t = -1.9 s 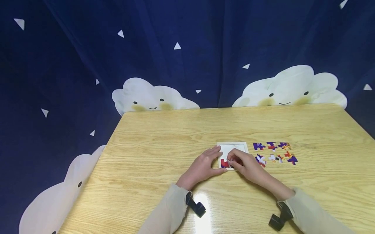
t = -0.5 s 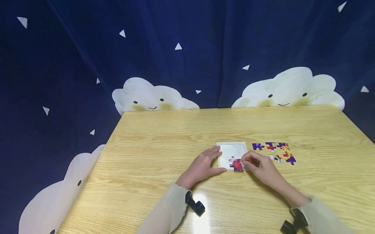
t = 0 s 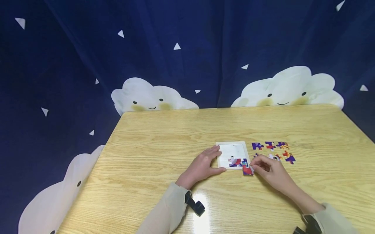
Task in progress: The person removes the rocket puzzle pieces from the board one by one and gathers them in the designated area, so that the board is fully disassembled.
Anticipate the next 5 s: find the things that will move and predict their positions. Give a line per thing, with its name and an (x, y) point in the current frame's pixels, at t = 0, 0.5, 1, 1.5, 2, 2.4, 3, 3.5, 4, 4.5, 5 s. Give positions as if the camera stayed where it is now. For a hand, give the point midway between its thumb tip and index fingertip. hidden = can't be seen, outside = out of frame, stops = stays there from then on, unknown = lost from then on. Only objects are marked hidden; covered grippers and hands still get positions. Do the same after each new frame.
red and white puzzle piece: (248, 170) (258, 173) (265, 174) stops
right hand: (252, 166) (262, 169) (268, 170) (269, 170) (269, 170) (266, 168) (250, 164) (240, 161) (236, 161) stops

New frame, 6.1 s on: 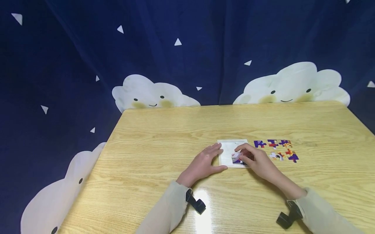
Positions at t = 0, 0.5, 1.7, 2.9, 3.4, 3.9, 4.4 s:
white and purple puzzle piece: (237, 158) (242, 158) (267, 165) (284, 171) stops
right hand: (239, 154) (243, 154) (269, 161) (287, 165) (286, 165) (286, 166) (277, 166)

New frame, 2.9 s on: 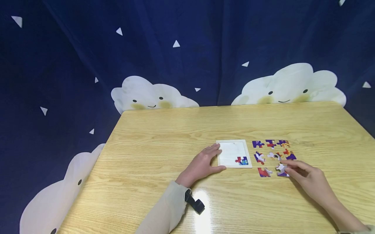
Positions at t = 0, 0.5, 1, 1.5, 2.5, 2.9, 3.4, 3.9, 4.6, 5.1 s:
right hand: (285, 165) (283, 165) (283, 165) (275, 166) (247, 160) (242, 160) (242, 161) (242, 161) (246, 158) (247, 157)

